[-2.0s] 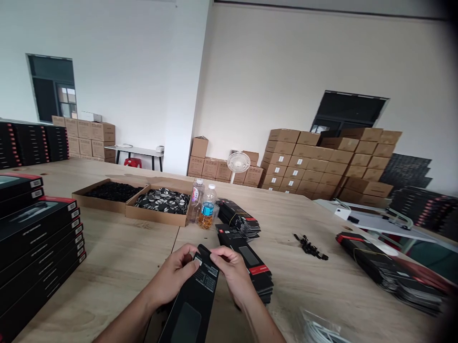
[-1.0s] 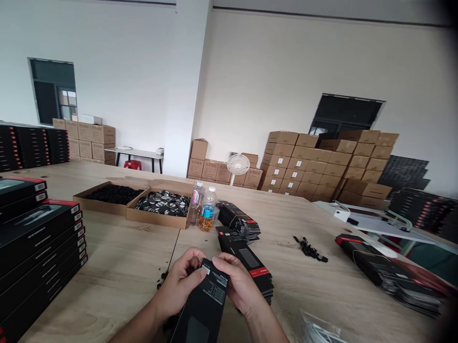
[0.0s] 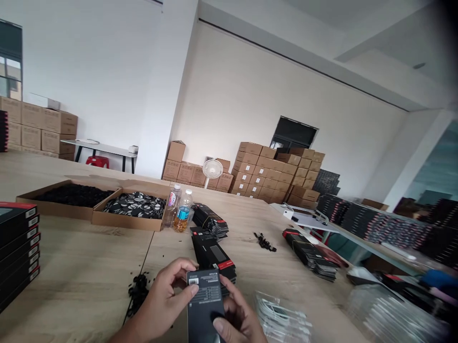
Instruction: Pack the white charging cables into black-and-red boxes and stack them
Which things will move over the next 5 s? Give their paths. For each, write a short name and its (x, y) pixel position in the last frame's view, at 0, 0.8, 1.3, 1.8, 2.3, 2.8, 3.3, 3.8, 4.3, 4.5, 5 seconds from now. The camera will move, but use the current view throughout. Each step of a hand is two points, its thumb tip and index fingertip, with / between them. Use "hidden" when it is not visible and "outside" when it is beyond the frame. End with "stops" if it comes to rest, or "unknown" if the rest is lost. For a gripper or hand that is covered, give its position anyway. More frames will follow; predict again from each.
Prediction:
black-and-red cable box: (205, 310) outside (206, 294) (204, 289) (194, 289) (185, 311) (183, 310) (189, 278) (219, 291) (216, 306) (210, 322)
white cable in clear tray: (281, 313) (288, 318) (290, 320) (255, 289) (244, 293) (224, 342) (224, 342) (241, 289) (222, 292) (217, 308) (221, 320)
left hand: (197, 285)/(197, 275) (196, 330)/(216, 310) (171, 308)/(192, 274) (172, 304)/(188, 272) (160, 303)/(181, 275) (149, 301)/(179, 288) (147, 310)/(176, 292) (161, 292)/(179, 262) (206, 321)/(204, 278) (204, 297)/(205, 264) (200, 287)/(208, 294)
right hand: (218, 319)/(217, 275) (256, 342)/(244, 304) outside/(295, 310) (280, 307)/(259, 263) (273, 322)/(248, 268) outside/(216, 330) outside/(213, 325) (277, 325)/(289, 292) (240, 296)/(236, 272) (235, 299)/(243, 276) (239, 303)/(235, 306)

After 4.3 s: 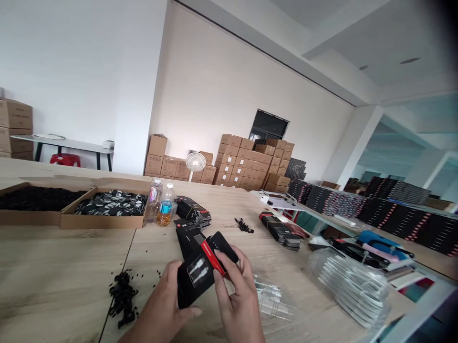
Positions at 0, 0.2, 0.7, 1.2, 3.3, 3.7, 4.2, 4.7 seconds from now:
black-and-red cable box: (200, 272) (198, 286) (191, 300) (193, 303) outside outside outside outside
white cable in clear tray: (198, 272) (196, 286) (193, 292) (199, 302) hidden hidden hidden hidden
left hand: (189, 301)/(187, 264) (186, 280)/(187, 251) (181, 272)/(189, 276) (189, 272)/(200, 272) outside outside outside (168, 258)/(173, 262)
right hand: (218, 273)/(214, 253) (213, 277)/(221, 256) (217, 279)/(213, 282) (208, 276)/(207, 274) unknown

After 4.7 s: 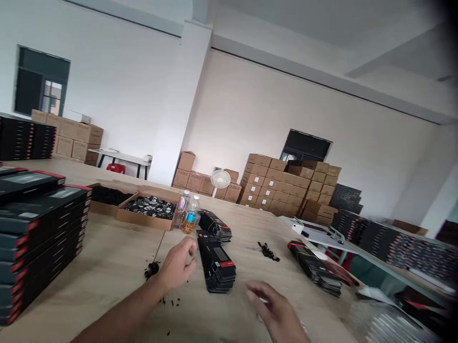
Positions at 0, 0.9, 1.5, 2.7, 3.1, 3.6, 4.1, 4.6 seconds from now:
black-and-red cable box: (216, 253) (216, 237) (172, 212) (174, 217) (181, 220) (200, 227) (189, 230) (173, 263)
left hand: (193, 255)/(196, 259) (193, 249)/(195, 261) (170, 238)/(171, 238) (177, 245)/(176, 244) (179, 247)/(180, 244) (184, 253)/(190, 257) (187, 258)/(193, 257) (177, 236)/(189, 245)
right hand: (240, 279)/(238, 275) (221, 239)/(216, 244) (166, 266)/(157, 257) (185, 273)/(181, 273) (186, 266)/(183, 269) (186, 254)/(184, 260) (195, 243)/(197, 244) (187, 250)/(190, 262)

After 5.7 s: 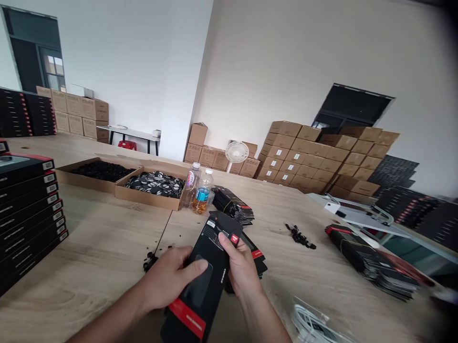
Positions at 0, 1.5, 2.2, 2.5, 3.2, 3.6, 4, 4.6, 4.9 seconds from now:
black-and-red cable box: (203, 276) (187, 290) (184, 300) (187, 303) (188, 296) (226, 316) outside (232, 284) (242, 291)
white cable in clear tray: (317, 322) (317, 322) (317, 322) (317, 322) (317, 322) (317, 322) outside (317, 309) (245, 293)
left hand: (208, 257)/(207, 272) (193, 237)/(197, 236) (198, 252)/(202, 256) (200, 256)/(204, 251) (192, 242)/(194, 237) (205, 268)/(202, 268) (187, 333)/(238, 309) (197, 293)/(215, 261) (205, 296)/(220, 267)
right hand: (220, 233)/(216, 229) (212, 233)/(205, 247) (213, 239)/(210, 243) (209, 243)/(209, 251) (211, 243)/(198, 237) (255, 259)/(248, 246) outside/(337, 325) outside/(331, 289) outside/(283, 271)

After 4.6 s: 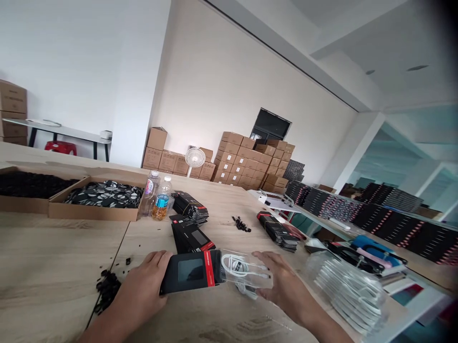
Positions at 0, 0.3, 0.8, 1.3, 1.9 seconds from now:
black-and-red cable box: (188, 272) (195, 273) (189, 277) (186, 294) (187, 308)
white cable in clear tray: (243, 269) (196, 272) (185, 274) (182, 296) (183, 310)
left hand: (158, 289)/(174, 257) (165, 289)/(179, 260) (179, 276)/(180, 243) (175, 278)/(191, 271) (182, 281)/(191, 278)
right hand: (261, 287)/(251, 253) (230, 295)/(221, 248) (206, 269)/(220, 242) (213, 282)/(208, 276) (204, 286)/(203, 281)

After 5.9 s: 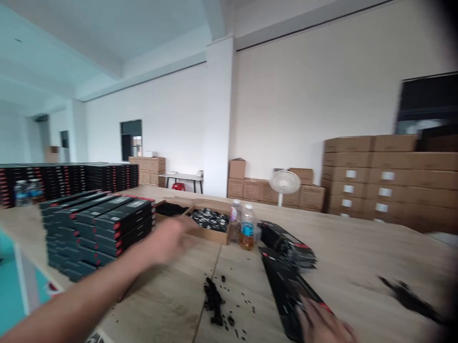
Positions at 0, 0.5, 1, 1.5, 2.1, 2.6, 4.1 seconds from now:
black-and-red cable box: (295, 289) (230, 240) (220, 232) (226, 238) (234, 242) (240, 235) (229, 298)
left hand: (193, 241)/(197, 230) (242, 258)/(250, 264) (226, 262)/(226, 259) (232, 272)/(233, 262) (235, 274)/(236, 265) (239, 265)/(242, 270) (237, 262)/(248, 287)
right hand: (303, 311)/(294, 291) (253, 310)/(251, 283) (228, 279)/(220, 280) (250, 294)/(250, 300) (247, 295)/(244, 296) (244, 273)/(243, 279) (246, 264)/(249, 254)

